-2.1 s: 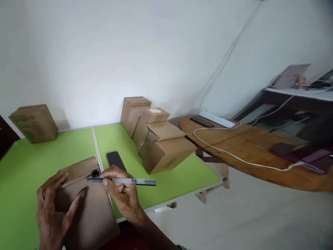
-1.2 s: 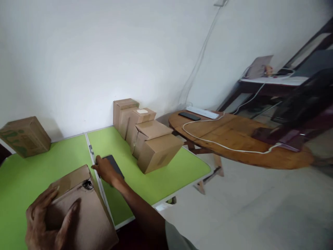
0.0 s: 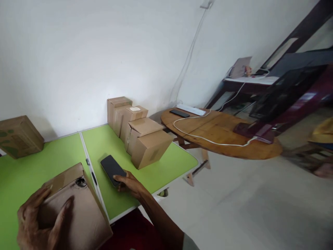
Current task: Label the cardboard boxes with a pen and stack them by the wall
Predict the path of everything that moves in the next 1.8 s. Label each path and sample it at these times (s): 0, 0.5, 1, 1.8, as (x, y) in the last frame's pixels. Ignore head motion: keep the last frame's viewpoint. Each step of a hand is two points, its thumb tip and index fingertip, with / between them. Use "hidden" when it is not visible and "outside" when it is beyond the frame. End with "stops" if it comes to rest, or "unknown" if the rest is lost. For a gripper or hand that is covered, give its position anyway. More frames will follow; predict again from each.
black smartphone: (113, 170) (98, 213) (82, 222) (108, 168)
plain cardboard box with black scribble: (75, 210) (61, 212) (60, 209) (75, 212)
left hand: (64, 198)/(48, 190) (65, 204)/(49, 194) (62, 206)/(49, 197) (63, 202)/(48, 194)
right hand: (108, 175)/(113, 175) (111, 221)/(89, 214) (94, 244)/(74, 239) (105, 168)/(111, 171)

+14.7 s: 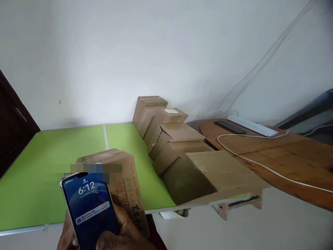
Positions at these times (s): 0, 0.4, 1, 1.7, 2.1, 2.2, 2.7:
black smartphone: (93, 212) (108, 203) (132, 163) (132, 167) stops
cardboard box with green coconut print: hidden hidden (86, 194) (83, 204) (37, 212) (32, 207) (43, 162)
right hand: (86, 245)/(77, 221) (114, 224)/(101, 192) (131, 164)/(134, 166) (120, 199)/(100, 182) (90, 172)/(73, 162) (84, 174)/(70, 161) unknown

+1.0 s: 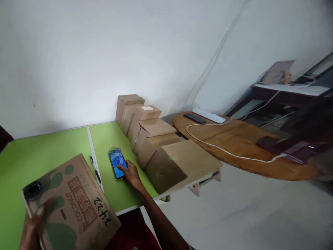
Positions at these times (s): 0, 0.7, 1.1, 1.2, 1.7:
cardboard box with green coconut print: (70, 207) (67, 220) (1, 248) outside (17, 179)
left hand: (45, 201)/(50, 195) (19, 228)/(39, 210) unknown
right hand: (117, 165)/(120, 167) (105, 206)/(85, 191) (67, 184)/(51, 175) (60, 189)/(48, 174) unknown

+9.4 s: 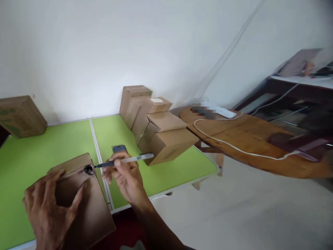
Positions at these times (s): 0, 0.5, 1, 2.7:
black and grey pen: (125, 160) (116, 176) (127, 170) (112, 162)
black smartphone: (121, 153) (121, 153) (121, 153) (126, 168)
right hand: (112, 157)/(109, 162) (95, 175)/(90, 176) (109, 170)/(109, 177) (131, 179)/(120, 168)

